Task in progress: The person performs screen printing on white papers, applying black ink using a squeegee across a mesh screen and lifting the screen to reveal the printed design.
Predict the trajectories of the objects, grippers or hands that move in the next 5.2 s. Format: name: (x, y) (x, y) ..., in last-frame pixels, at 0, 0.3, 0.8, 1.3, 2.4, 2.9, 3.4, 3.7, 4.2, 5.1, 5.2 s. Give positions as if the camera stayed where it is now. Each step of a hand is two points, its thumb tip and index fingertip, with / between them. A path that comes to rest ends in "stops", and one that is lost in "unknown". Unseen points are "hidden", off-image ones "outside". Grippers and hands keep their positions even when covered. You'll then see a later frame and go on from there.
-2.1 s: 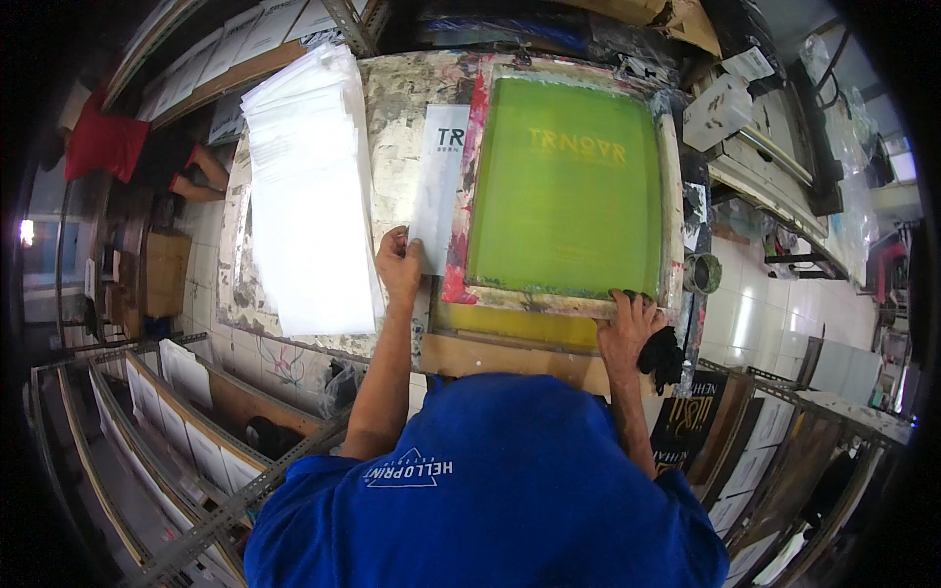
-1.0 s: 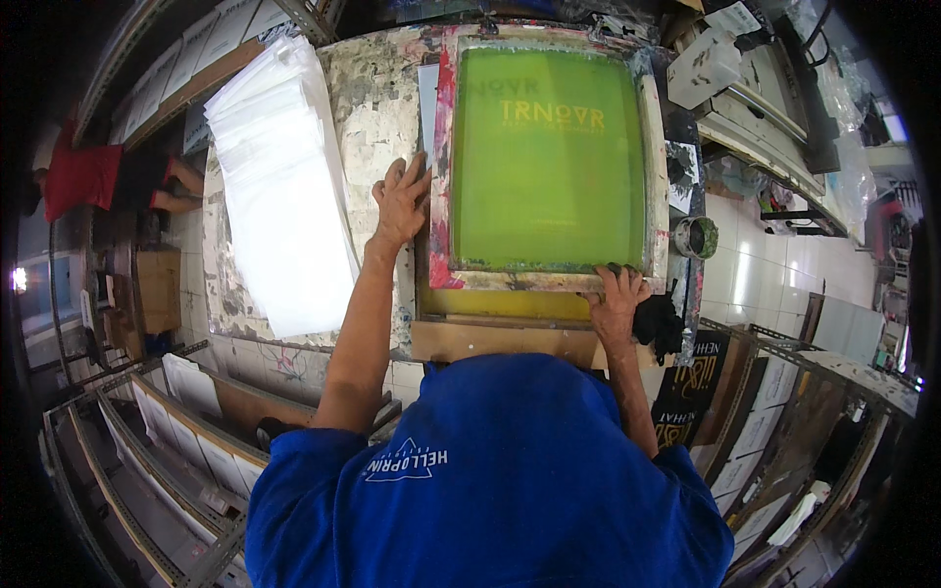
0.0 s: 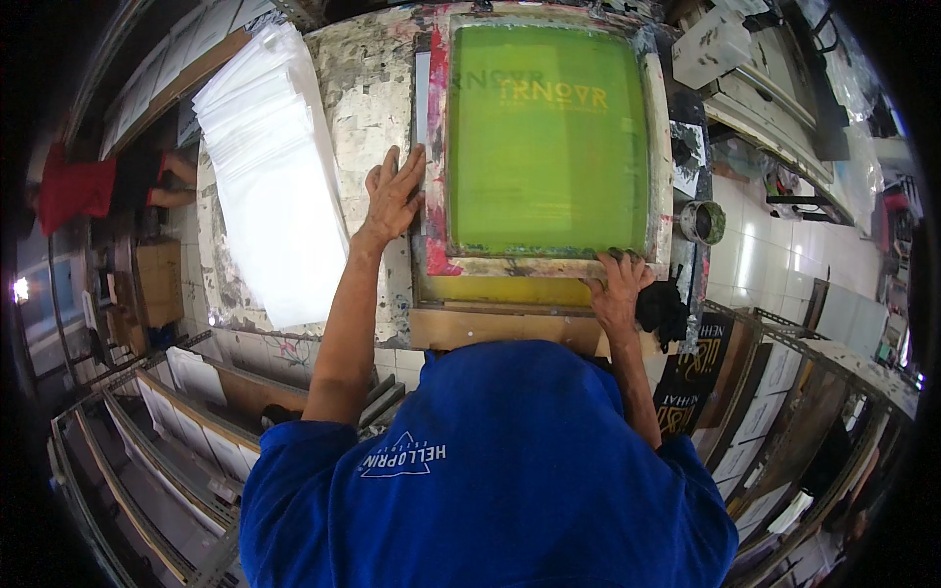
white sheet printed with TRNOVR logo: (422, 132) (423, 128) (422, 129) (421, 132) (425, 150) stops
left hand: (419, 197)/(425, 155) (420, 189)/(426, 148) (415, 175)/(422, 132) (418, 182)/(422, 139) (419, 141)/(419, 104) (423, 127)/(428, 92) stops
right hand: (591, 281)/(601, 255) (591, 282)/(600, 255) (594, 285)/(603, 256) (595, 286)/(604, 258) (596, 287)/(602, 261) (600, 297)/(602, 269) stops

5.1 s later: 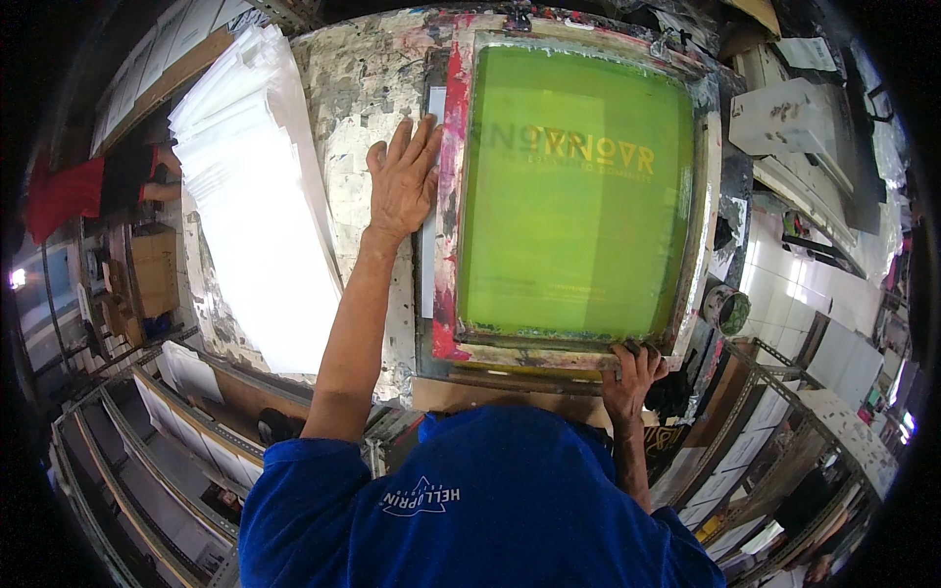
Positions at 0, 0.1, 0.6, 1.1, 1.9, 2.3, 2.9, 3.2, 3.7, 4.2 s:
left hand: (435, 168)/(439, 128) (435, 168)/(439, 128) (435, 168)/(438, 128) (434, 168)/(438, 130) (432, 166)/(439, 126) (431, 165)/(440, 127) (430, 200)/(427, 157) (428, 261)/(430, 226) stops
right hand: (613, 371)/(615, 348) (613, 372)/(615, 349) (614, 373)/(616, 348) (611, 374)/(615, 350) (613, 369)/(616, 347) (610, 367)/(617, 343) (606, 355)/(620, 329) (614, 354)/(631, 330) stops

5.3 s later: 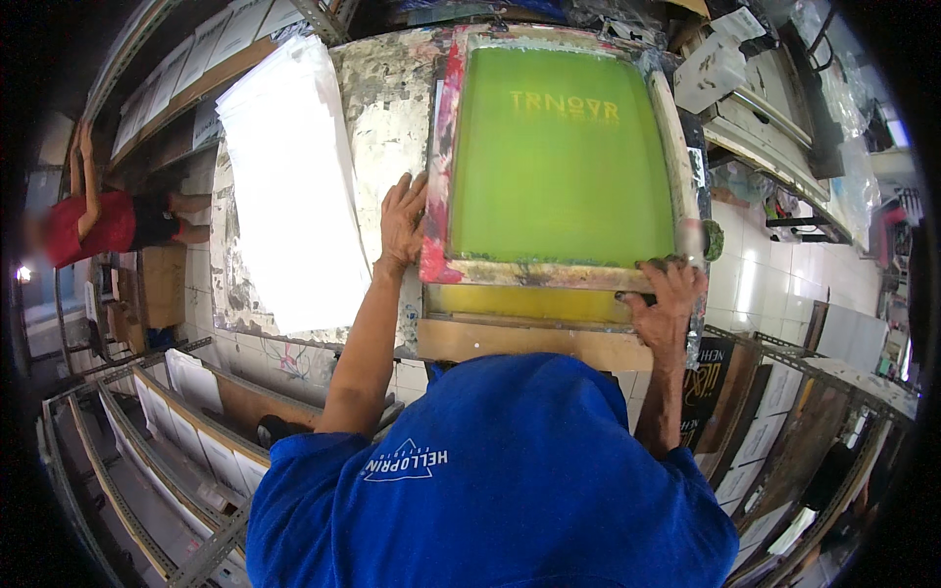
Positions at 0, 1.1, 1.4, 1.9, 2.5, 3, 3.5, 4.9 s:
green mesh printing screen in wooden frame: (557, 151) (552, 67) (551, 64) (567, 106) (585, 158) (561, 157) (562, 163) (553, 164)
white sheet printed with TRNOVR logo: (437, 140) (483, 178) (432, 177) (308, 229) (254, 246) stops
cigarette: hidden hidden hidden hidden hidden hidden (710, 149) (553, 383)
left hand: (430, 209)/(428, 178) (425, 230)/(412, 229) (348, 176)/(340, 169) (250, 274)/(237, 269) (465, 291)/(411, 232) (457, 287)/(422, 253) (456, 289)/(424, 259) (544, 447)/(520, 438)
right hand: (629, 299)/(645, 267) (721, 158)/(744, 111) (720, 159)/(748, 109) (689, 225)/(720, 173) (620, 295)/(642, 261) (692, 183)/(705, 166) (709, 161)/(721, 153) (548, 390)/(548, 378)

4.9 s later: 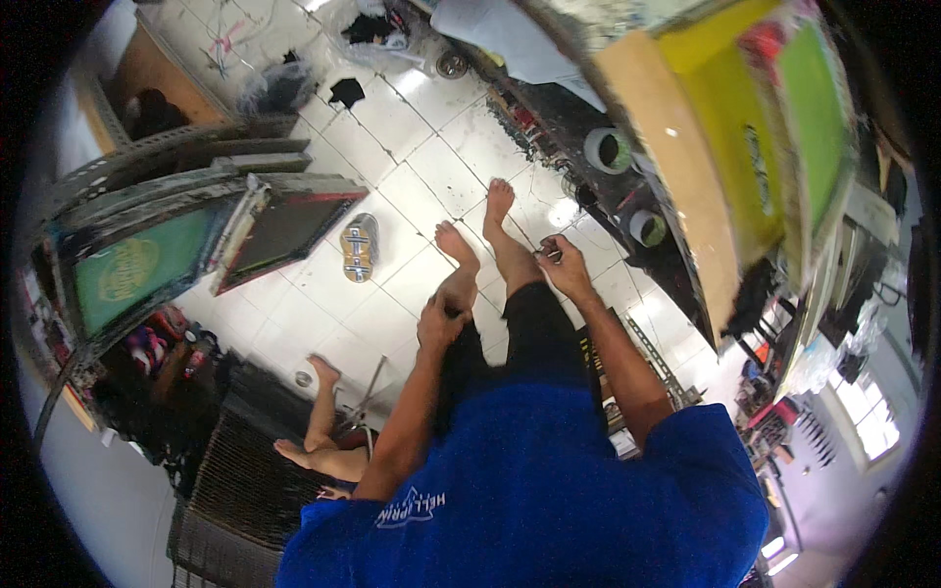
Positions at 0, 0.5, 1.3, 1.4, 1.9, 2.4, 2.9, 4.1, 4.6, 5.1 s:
metal can of black ink: hidden (589, 191) (531, 204) (522, 216) (855, 286) hidden (872, 119) (874, 127) (872, 127) hidden
cigarette: (547, 253) (558, 242) (575, 225) (575, 242) (873, 373) hidden hidden hidden hidden hidden
left hand: (465, 317)/(439, 287) (452, 331)/(432, 299) (460, 327)/(434, 304) (456, 316)/(427, 293) (375, 285)/(345, 265) (383, 247)/(352, 234) (389, 267)/(357, 259) (385, 255)/(353, 249) (384, 264)/(351, 257) (375, 276)/(343, 268)
right hand: (537, 256)/(544, 242) (570, 183)/(601, 213) (514, 220)/(566, 197) (503, 241)/(561, 206) (819, 311)/(893, 312) unknown

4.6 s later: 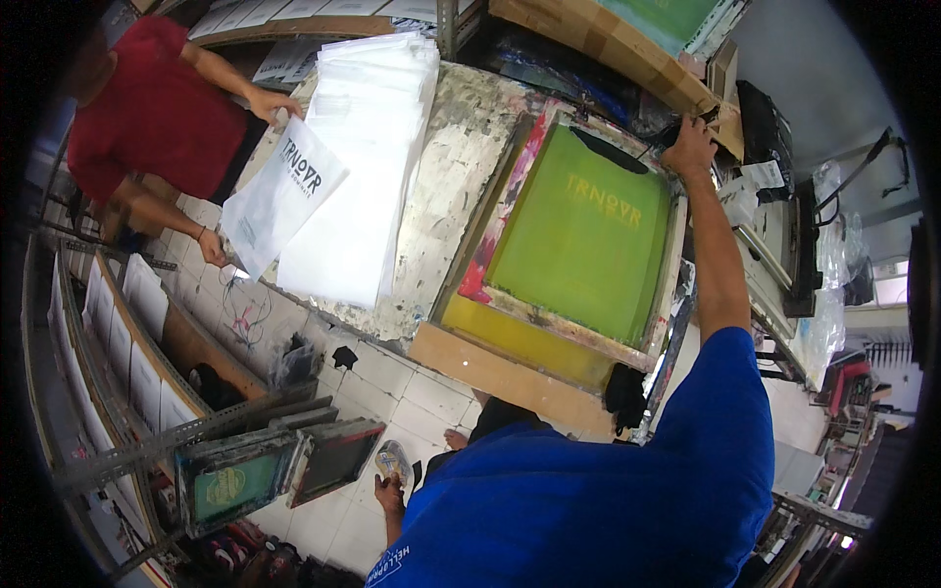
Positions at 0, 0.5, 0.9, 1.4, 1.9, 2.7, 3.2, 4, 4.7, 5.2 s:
green mesh printing screen in wooden frame: (585, 232) (585, 232) (585, 232) (585, 232) (585, 232) (585, 232) (585, 232) (595, 236) (590, 235) (562, 254)
metal can of black ink: (673, 141) (689, 140) (699, 200) (607, 386) (518, 412) (550, 352) hidden hidden hidden hidden
cigarette: hidden hidden hidden hidden (537, 426) (538, 383) (493, 436) (670, 386) hidden hidden
left hand: (396, 472)/(377, 472) (396, 481)/(376, 480) (326, 421)/(298, 415) (211, 398)/(212, 394) (456, 486)/(433, 474) (467, 497)/(450, 489) (449, 475)/(430, 459) (478, 304)/(470, 280) (483, 305)/(476, 277) (454, 365)/(446, 355)
right hand: (671, 150)/(688, 114) (706, 134)/(724, 135) (734, 245)/(734, 232) (577, 471)/(625, 411) (495, 426)/(530, 407) (536, 365)/(545, 360) (490, 445)/(491, 426) (659, 385)/(676, 378) (675, 348)/(685, 336) (591, 370)/(597, 352)

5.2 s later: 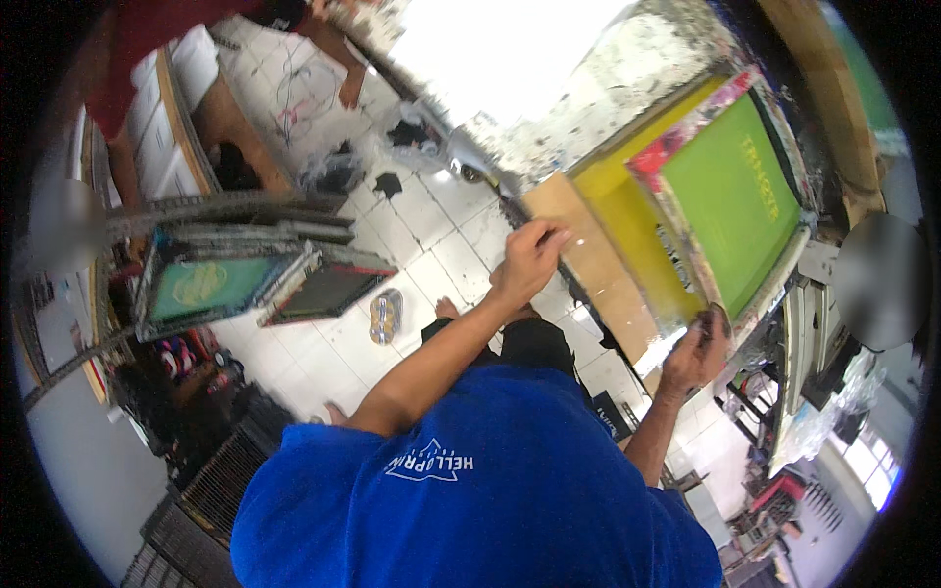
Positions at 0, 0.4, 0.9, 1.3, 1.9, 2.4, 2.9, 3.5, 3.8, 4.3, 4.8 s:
green mesh printing screen in wooden frame: (731, 203) (709, 223) (709, 223) (709, 223) (709, 223) (709, 223) (779, 232) (814, 239) (776, 224) (740, 213) (736, 200)
red squeegee with orange blade: hidden hidden hidden (547, 215) (498, 279) (622, 316) (643, 316) (706, 336) (705, 409) (786, 363) (815, 227)
left hand: (565, 237)/(561, 222) (433, 348)/(429, 350) (457, 380)/(448, 363) (452, 389)/(444, 364) (430, 354)/(420, 344) (516, 213)/(512, 179) (658, 135)/(663, 120) (737, 128)/(729, 108) (662, 148)/(666, 130) (613, 179)/(618, 165) (610, 194)/(616, 157)
right hand: (697, 324)/(712, 311) (512, 313)/(509, 299) (530, 283)/(539, 279) (551, 201)/(559, 204) (507, 281)/(503, 280) (623, 333)/(622, 311) (646, 334)/(647, 316) (713, 346)/(713, 335) (702, 428)/(705, 405) (782, 387)/(789, 368) (826, 233)/(828, 226)

